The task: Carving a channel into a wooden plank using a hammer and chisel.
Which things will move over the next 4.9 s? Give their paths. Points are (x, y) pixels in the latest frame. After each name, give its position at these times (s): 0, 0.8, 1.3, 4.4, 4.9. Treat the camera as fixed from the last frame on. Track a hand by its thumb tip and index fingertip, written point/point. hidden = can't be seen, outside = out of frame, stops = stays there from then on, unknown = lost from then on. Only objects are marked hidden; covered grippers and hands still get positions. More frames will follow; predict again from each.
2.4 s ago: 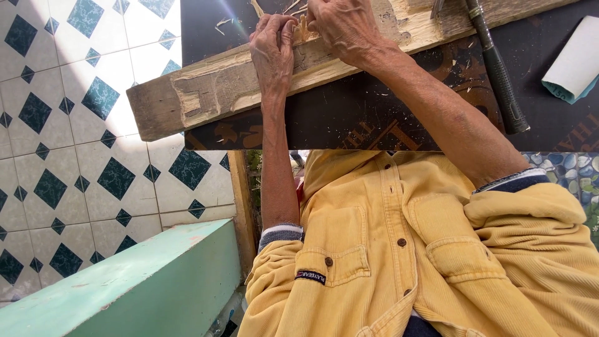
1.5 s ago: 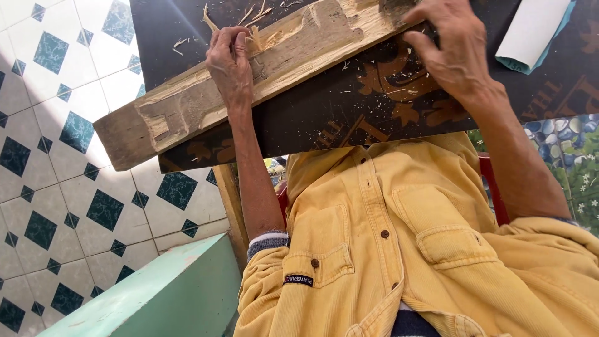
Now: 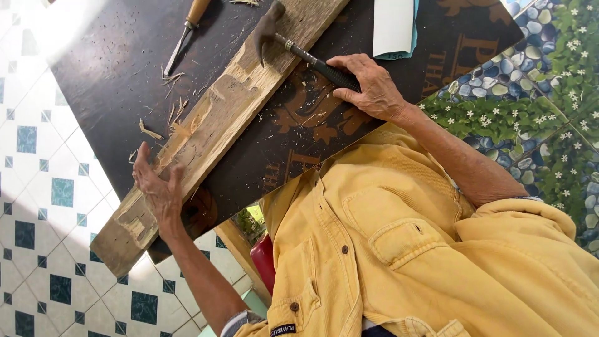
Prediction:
claw hammer with black grip: (304, 56) (298, 59) (257, 117) (232, 103) (228, 106)
long weathered wooden plank: (234, 98) (235, 104) (227, 120) (254, 76) (254, 76)
left hand: (180, 166)/(145, 145) (223, 175)/(171, 149) (219, 172)/(167, 147) unknown

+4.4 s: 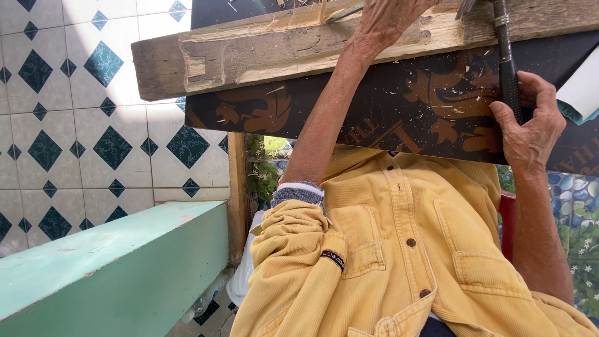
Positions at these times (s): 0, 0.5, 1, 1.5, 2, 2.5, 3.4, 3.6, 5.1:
claw hammer with black grip: (504, 45) (502, 45) (502, 47) (511, 41) (511, 35) (506, 25) (495, 30) (494, 25) (538, 15)
wooden-handled chisel: hidden hidden (369, 12) outside outside outside outside outside outside
right hand: (495, 100)/(521, 77) (494, 99)/(519, 76) (494, 103)/(518, 79) (501, 103)/(528, 76) (504, 101)/(528, 74) (489, 76)/(517, 43) (492, 58)/(500, 65) (493, 60)/(491, 63) (537, 16)/(516, 36)

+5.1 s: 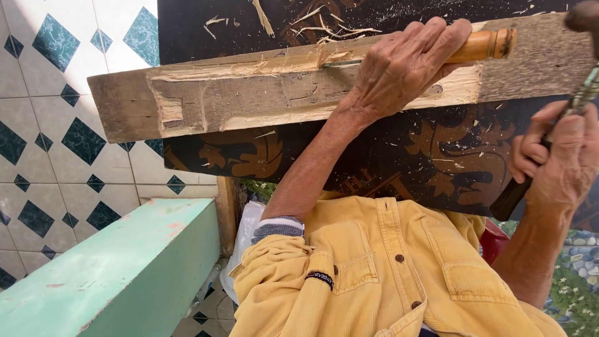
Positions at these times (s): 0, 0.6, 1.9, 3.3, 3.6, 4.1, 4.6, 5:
claw hammer with black grip: (571, 110) (523, 96) (565, 105) (508, 101) (498, 101) (538, 102) (491, 96) (489, 96)
wooden-handled chisel: (421, 52) (415, 47) (417, 52) (407, 49) (406, 47) (405, 46) (403, 46) (399, 47)
left hand: (463, 50)/(463, 25) (450, 47)/(451, 26) (456, 53)/(462, 27) (449, 50)/(450, 22) (443, 49)/(445, 24) (437, 47)/(448, 18) (441, 43)/(445, 17) (438, 45)/(439, 23)
right hand: (571, 117)/(541, 120) (515, 126)/(505, 119) (557, 122)/(530, 117) (498, 109)/(488, 121) (486, 110)/(478, 127) (529, 108)/(512, 115) (478, 106)/(470, 121) (479, 104)/(470, 119)

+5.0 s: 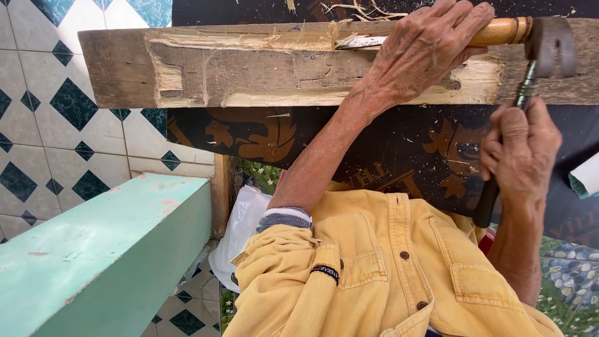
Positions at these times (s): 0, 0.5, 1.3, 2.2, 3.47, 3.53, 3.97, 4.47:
claw hammer with black grip: (522, 98) (565, 103) (573, 106) (515, 95) (532, 94) (528, 94) (522, 94) (541, 97)
wooden-handled chisel: (433, 36) (433, 34) (432, 33) (427, 33) (437, 31) (435, 33) (437, 40) (435, 23)
left hand: (475, 38)/(483, 14) (473, 38)/(487, 8) (471, 33)/(487, 3) (470, 30)/(479, 8) (502, 47)/outside (502, 49)/(504, 1) (498, 51)/(502, 15) (489, 28)/outside
right hand: (510, 106)/(497, 120) (557, 109)/(536, 114) (566, 105)/(548, 116) (498, 100)/(495, 117) (518, 99)/(509, 112) (514, 99)/(506, 113) (510, 99)/(501, 113) (538, 101)/(519, 111)

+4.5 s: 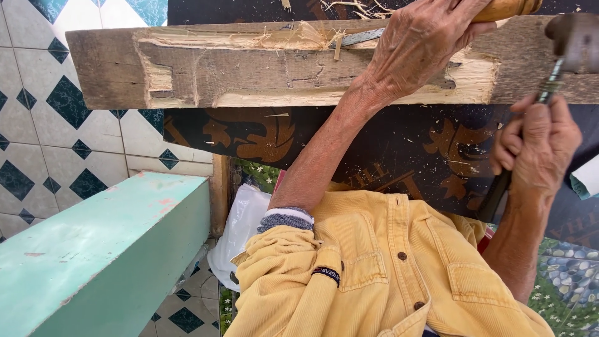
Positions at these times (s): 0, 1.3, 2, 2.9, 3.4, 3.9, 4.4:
claw hammer with black grip: (545, 97) (528, 81) (518, 77) (522, 83) (558, 90) (526, 85) (505, 91)
wooden-handled chisel: (438, 21) (434, 18) (429, 17) (412, 25) (411, 26) (409, 30) (403, 34)
left hand: (493, 26)/outside (481, 27)/outside (476, 25)/outside (473, 30)/outside (464, 28)/(461, 1) (450, 34)/(455, 11) (446, 35)/(451, 13)
right hand: (542, 101)/(522, 111) (526, 90)/(506, 103) (527, 83)/(509, 98) (521, 86)/(503, 101) (558, 87)/(533, 97) (514, 94)/(502, 108) (510, 97)/(486, 114)

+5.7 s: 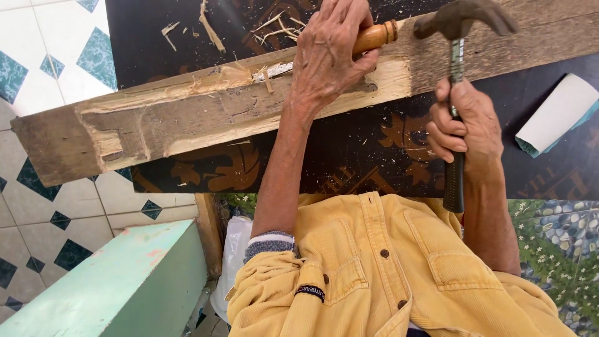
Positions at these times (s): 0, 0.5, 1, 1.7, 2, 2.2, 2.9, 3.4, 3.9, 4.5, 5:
claw hammer with black grip: (456, 84) (554, 86) (512, 70) (484, 80) (443, 81) (439, 86) (488, 89) (510, 86) (477, 82) (529, 90) (510, 120)
wooden-handled chisel: (328, 53) (327, 52) (327, 53) (328, 51) (327, 51) (325, 52) (334, 50) (368, 29) (360, 35) (360, 33) (364, 32)
left hand: (368, 46)/(360, 33) (366, 50)/(359, 26) (364, 50)/(357, 24) (362, 47)/(356, 27) (360, 48)/(357, 28) (378, 75)/(355, 22) (370, 107)/(368, 21) (419, 52)/(400, 1) (395, 34)/(392, 7) (392, 30)/(396, 4) (387, 27)/(397, 3)
right hand: (456, 88)/(438, 100) (550, 87)/(528, 80) (497, 69)/(483, 77) (486, 80)/(472, 88) (435, 84)/(432, 96) (434, 92)/(426, 103) (480, 90)/(469, 97) (508, 99)/(487, 103) (487, 90)/(470, 99) (524, 91)/(506, 94) (532, 75)/(517, 79)

